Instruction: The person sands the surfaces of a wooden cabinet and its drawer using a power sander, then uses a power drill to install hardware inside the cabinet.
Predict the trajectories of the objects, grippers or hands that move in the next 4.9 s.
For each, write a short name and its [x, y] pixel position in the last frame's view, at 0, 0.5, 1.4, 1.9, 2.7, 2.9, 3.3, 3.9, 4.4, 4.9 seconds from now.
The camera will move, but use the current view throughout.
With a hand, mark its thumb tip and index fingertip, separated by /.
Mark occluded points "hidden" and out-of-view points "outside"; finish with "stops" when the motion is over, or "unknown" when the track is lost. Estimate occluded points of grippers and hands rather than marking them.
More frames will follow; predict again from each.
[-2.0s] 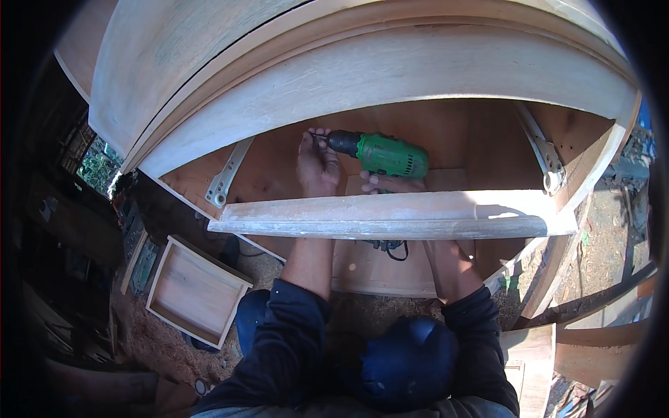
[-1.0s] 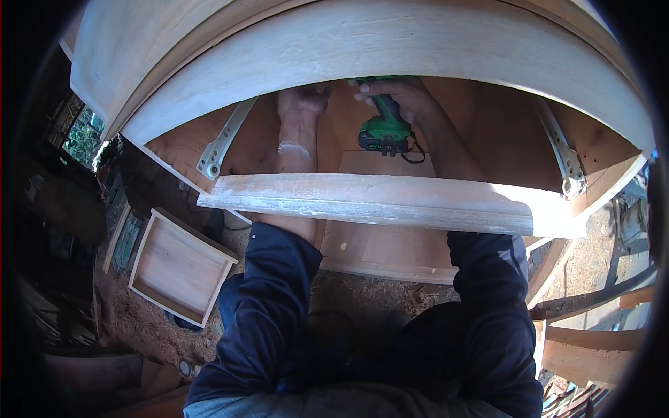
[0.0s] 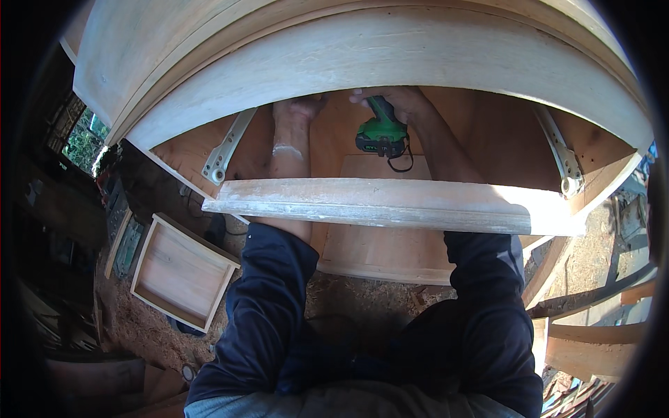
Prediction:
left hand: [285, 78]/[297, 66] [285, 75]/[298, 65] [285, 74]/[299, 66] [287, 72]/[300, 62] [284, 77]/[298, 67] [280, 77]/[294, 67] [281, 77]/[295, 67] [278, 76]/[290, 65] [355, 221]/[368, 219] [196, 194]/[205, 193]
right hand: [353, 90]/[353, 84] [359, 96]/[355, 80] [360, 94]/[357, 82] [358, 91]/[355, 81] [361, 98]/[359, 88] [355, 96]/[355, 88] [353, 98]/[353, 89] [350, 97]/[348, 89] [351, 98]/[349, 94] [354, 99]/[354, 98]

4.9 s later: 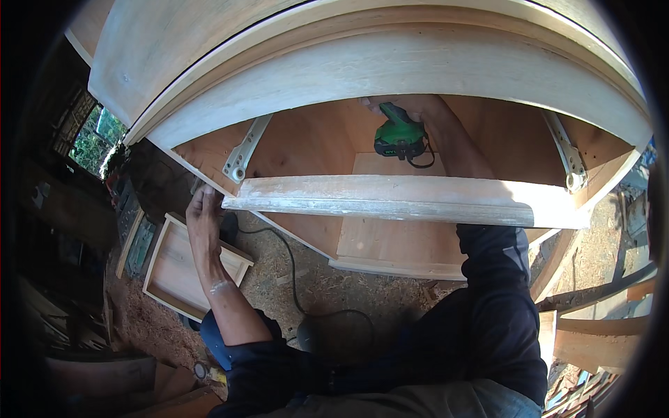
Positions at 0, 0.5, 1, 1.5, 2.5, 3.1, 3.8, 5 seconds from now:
green cordless drill: [398, 123] [425, 122] [393, 214] hidden hidden [350, 221] [350, 221] [321, 218]
left hand: [212, 193]/[222, 191] [331, 292]/[327, 293] [215, 172]/[186, 155] [245, 164]/[230, 148] [229, 160]/[229, 154] [240, 160]/[236, 143] [193, 207]/[190, 193] [341, 270]/[340, 262]
right hand: [368, 99]/[367, 97] [412, 132]/[411, 123] [369, 166]/[371, 155] [292, 79]/[295, 86] [288, 75]/[289, 76] [370, 113]/[371, 111] [364, 156]/[366, 153] [368, 166]/[368, 160]

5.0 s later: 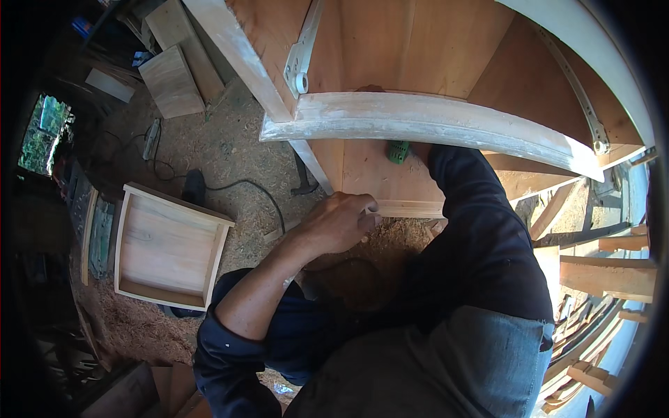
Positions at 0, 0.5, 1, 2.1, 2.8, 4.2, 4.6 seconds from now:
green cordless drill: [399, 152] [474, 157] [488, 160] [619, 126] [559, 97] [564, 90] [570, 91]
left hand: [373, 215]/[364, 207] [364, 105]/[379, 103] [320, 104]/[336, 97] [317, 22]/[325, 16] outside outside outside
right hand: [364, 102]/[362, 97] [376, 104]/[373, 97] [397, 141]/[395, 132] [423, 70]/[409, 51] [424, 42]/[407, 31] [419, 19]/[405, 10] [419, 20]/[405, 11]

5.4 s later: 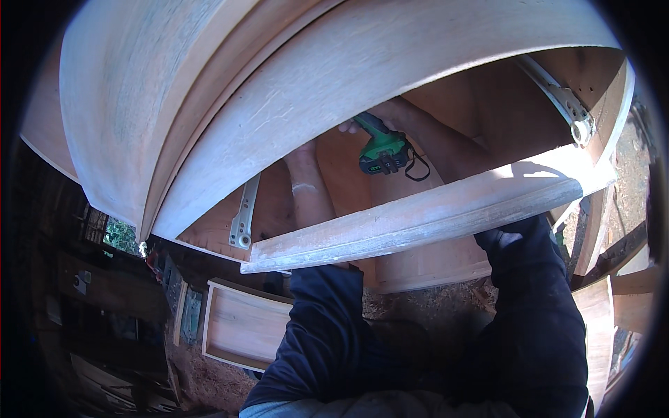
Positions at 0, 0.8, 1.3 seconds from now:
green cordless drill: [378, 136] [382, 144] [392, 141]
left hand: [268, 112]/[274, 98] [266, 126]/[273, 110] [283, 113]/[289, 98]
right hand: [342, 111]/[336, 104] [347, 122]/[338, 118] [365, 116]/[354, 110]

